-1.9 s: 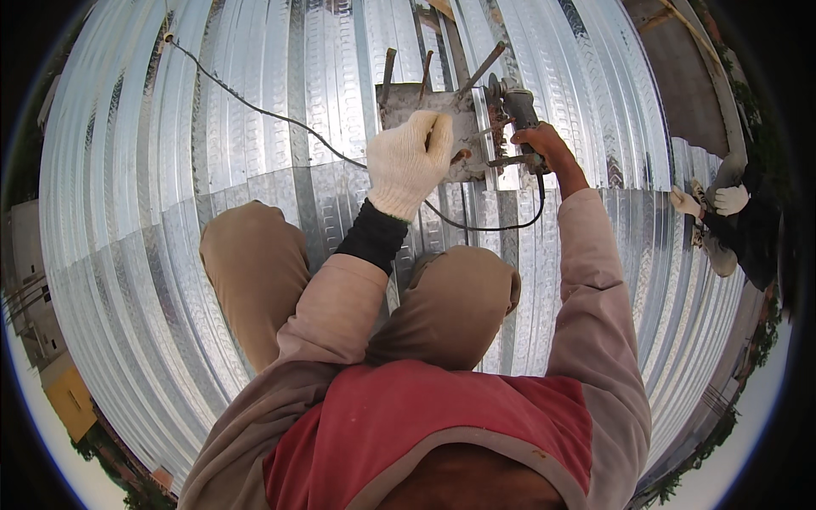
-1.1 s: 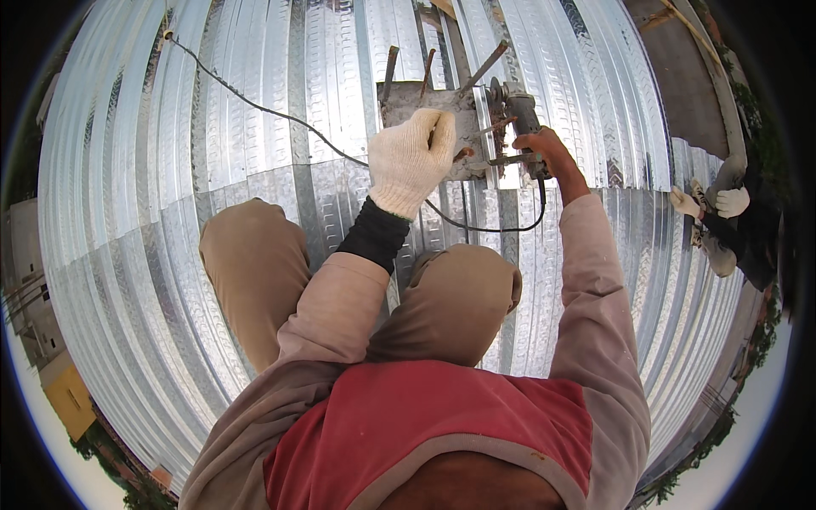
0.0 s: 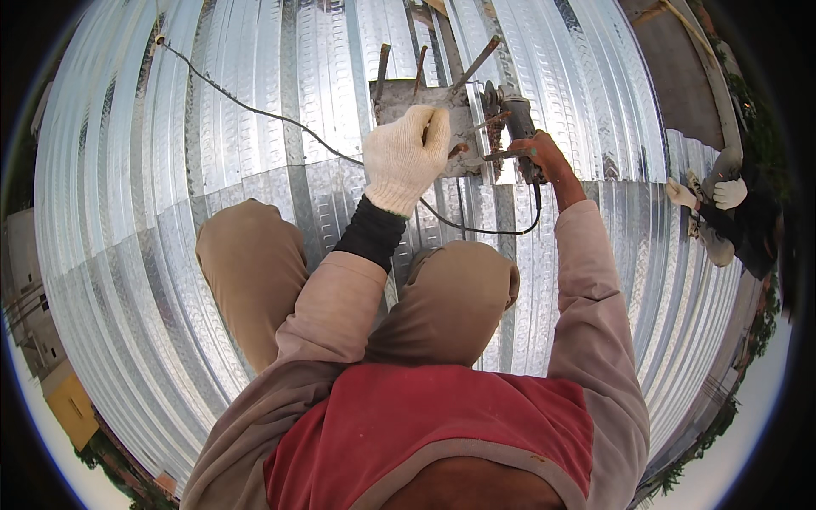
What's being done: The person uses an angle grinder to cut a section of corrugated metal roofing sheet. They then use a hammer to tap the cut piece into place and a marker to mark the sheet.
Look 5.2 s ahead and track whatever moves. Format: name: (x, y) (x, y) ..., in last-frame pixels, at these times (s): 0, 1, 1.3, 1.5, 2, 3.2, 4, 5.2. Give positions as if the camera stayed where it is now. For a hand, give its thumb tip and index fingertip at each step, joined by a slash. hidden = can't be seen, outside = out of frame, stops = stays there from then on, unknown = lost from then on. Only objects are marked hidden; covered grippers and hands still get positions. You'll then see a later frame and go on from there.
dark grey corded angle grinder: (522, 129) (524, 137) (523, 141) (525, 142) (524, 147) (527, 160) (527, 169) (528, 182)
right hand: (510, 144)/(513, 152) (513, 155)/(519, 157) (513, 160)/(520, 158) (513, 159)/(520, 160) (514, 165)/(519, 168) (514, 179)/(523, 177) (516, 188)/(527, 183) (517, 204)/(528, 196)

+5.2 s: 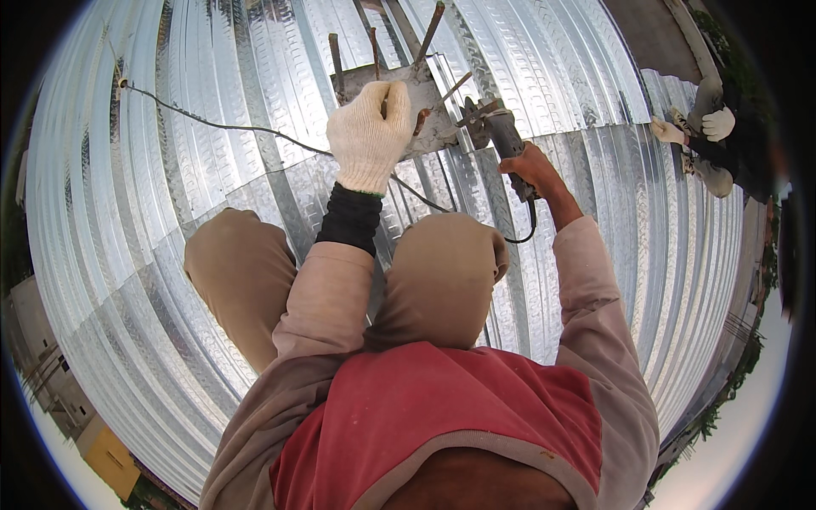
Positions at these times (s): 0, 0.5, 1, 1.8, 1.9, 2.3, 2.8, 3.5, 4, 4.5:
dark grey corded angle grinder: (507, 143) (509, 148) (512, 153) (513, 158) (512, 158) (514, 163) (515, 166) (519, 172) stops
right hand: (501, 166)/(510, 157) (502, 173)/(509, 166) (504, 178)/(513, 171) (508, 185)/(515, 177) (507, 186)/(514, 178) (508, 188)/(519, 178) (511, 193)/(521, 183) (513, 198)/(521, 187) stops

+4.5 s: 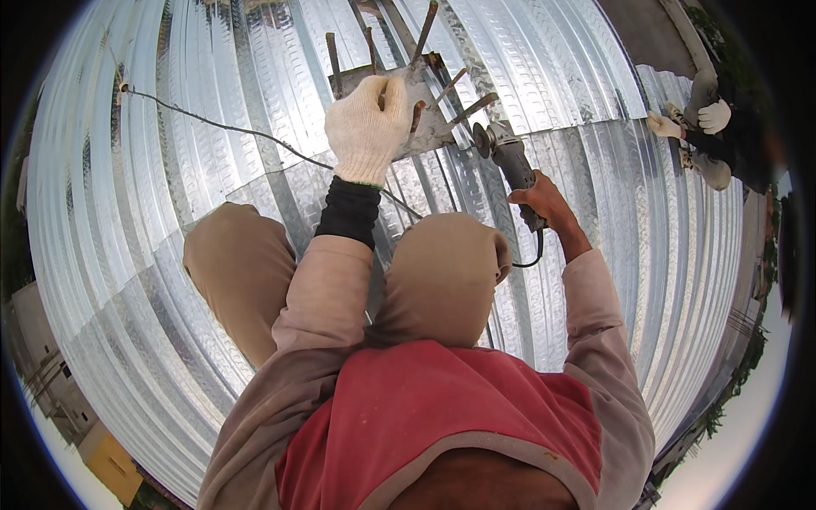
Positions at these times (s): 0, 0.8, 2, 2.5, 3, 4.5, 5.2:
dark grey corded angle grinder: (518, 172) (542, 181) (586, 243) (577, 232) (582, 239) (572, 267) (570, 291)
narrow metal offcut strip: (454, 103) (454, 103) (453, 127) (449, 128) (481, 214) hidden hidden
left hand: (398, 81)/(388, 84) (388, 83)/(380, 76) (462, 144)/(439, 150) (446, 138)/(444, 146) (489, 226)/(485, 233) (535, 239)/(533, 233) (423, 134)/(422, 113)
right hand: (511, 198)/(520, 187) (531, 202)/(534, 198) (576, 253)/(565, 245) (567, 245)/(555, 236) (572, 250)/(562, 238) (571, 270)/(558, 261) (575, 292)/(570, 279)

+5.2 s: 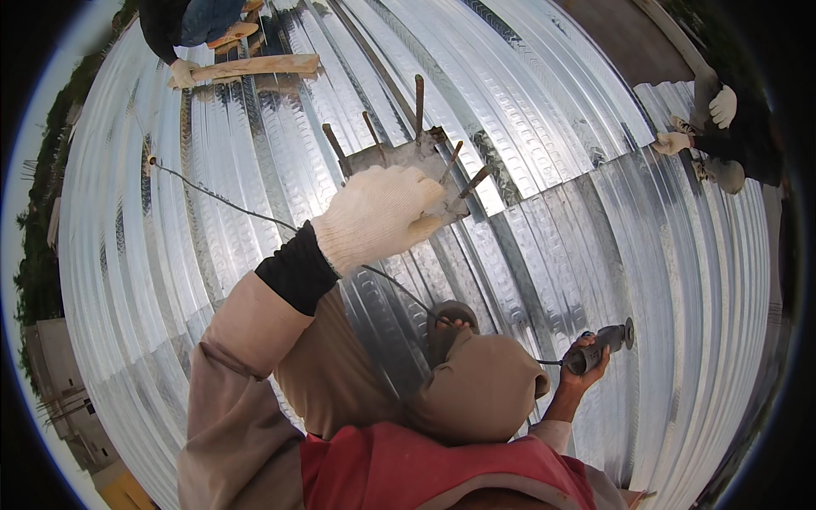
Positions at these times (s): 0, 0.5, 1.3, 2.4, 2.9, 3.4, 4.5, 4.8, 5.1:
dark grey corded angle grinder: (602, 344) (608, 380) (582, 406) (583, 404) (583, 399) stops
left hand: (430, 221)/(428, 199) (416, 189)/(419, 181) (418, 198)/(423, 187) (431, 201)/(433, 186) (361, 151)/(356, 136) (352, 179)/(353, 157) (249, 146)/(261, 132) (249, 154)/(261, 143) (271, 155)/(282, 144)
right hand: (607, 345)/(601, 332) (601, 381)/(593, 369) (583, 407)/(577, 398) (569, 392)/(565, 403) (542, 389)/(562, 389) (543, 361)/(550, 350) (533, 354)/(536, 349) (497, 333)/(500, 329) (453, 318)/(453, 315)

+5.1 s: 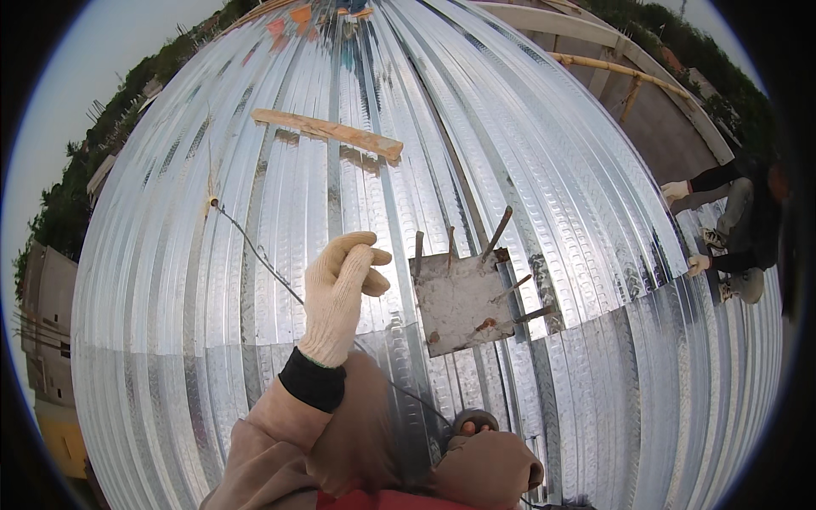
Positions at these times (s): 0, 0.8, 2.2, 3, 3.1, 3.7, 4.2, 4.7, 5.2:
small green tape measure: hidden hidden (592, 330) (595, 341) (594, 342) (583, 345) (583, 346) (581, 345) (574, 346)
notched corrugated metal sheet: (548, 172) (548, 172) (571, 243) (557, 239) (556, 239) (551, 245) (553, 247) (554, 247) (519, 169)
left hand: (366, 247)/(374, 238) (381, 255)/(388, 248) (448, 196)/(443, 199) (473, 199)/(468, 198) (471, 198)/(464, 197) (458, 200)/(452, 202) (424, 213)/(420, 196) (426, 224)/(420, 212) (424, 227)/(420, 207)
right hand: (473, 424)/(474, 421) (469, 429)/(467, 428) (599, 315)/(594, 315) (603, 319)/(600, 324) (600, 321)/(597, 326) (589, 328)/(588, 330) (587, 326)/(586, 329) (586, 331)/(584, 333) (589, 327)/(584, 338)

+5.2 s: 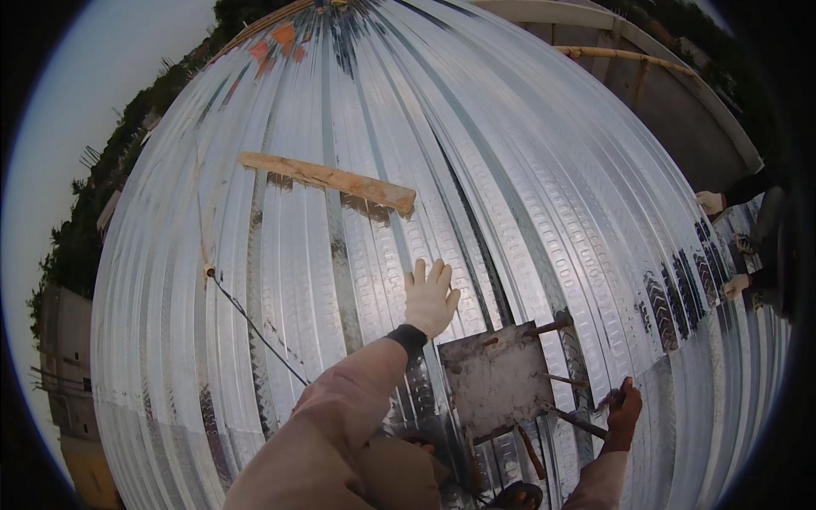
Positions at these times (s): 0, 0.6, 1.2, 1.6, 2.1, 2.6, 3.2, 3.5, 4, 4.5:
small green tape measure: (616, 398) (624, 403) (618, 395) (611, 389) (650, 369) (616, 345) (620, 350) (618, 332) (612, 322) (611, 319)
notched corrugated metal sheet: (561, 210) (586, 226) (605, 293) (589, 269) (591, 257) (577, 266) (596, 270) (586, 280) (583, 267) (580, 264)
right hand: (632, 377)/(626, 389) (634, 384)/(627, 390) (626, 374)/(624, 376) (618, 368)/(618, 372) (631, 357)/(644, 351) (594, 346)/(612, 334) (597, 345)/(618, 333) (594, 331)/(612, 318) (588, 322)/(607, 307) (586, 318)/(606, 304)

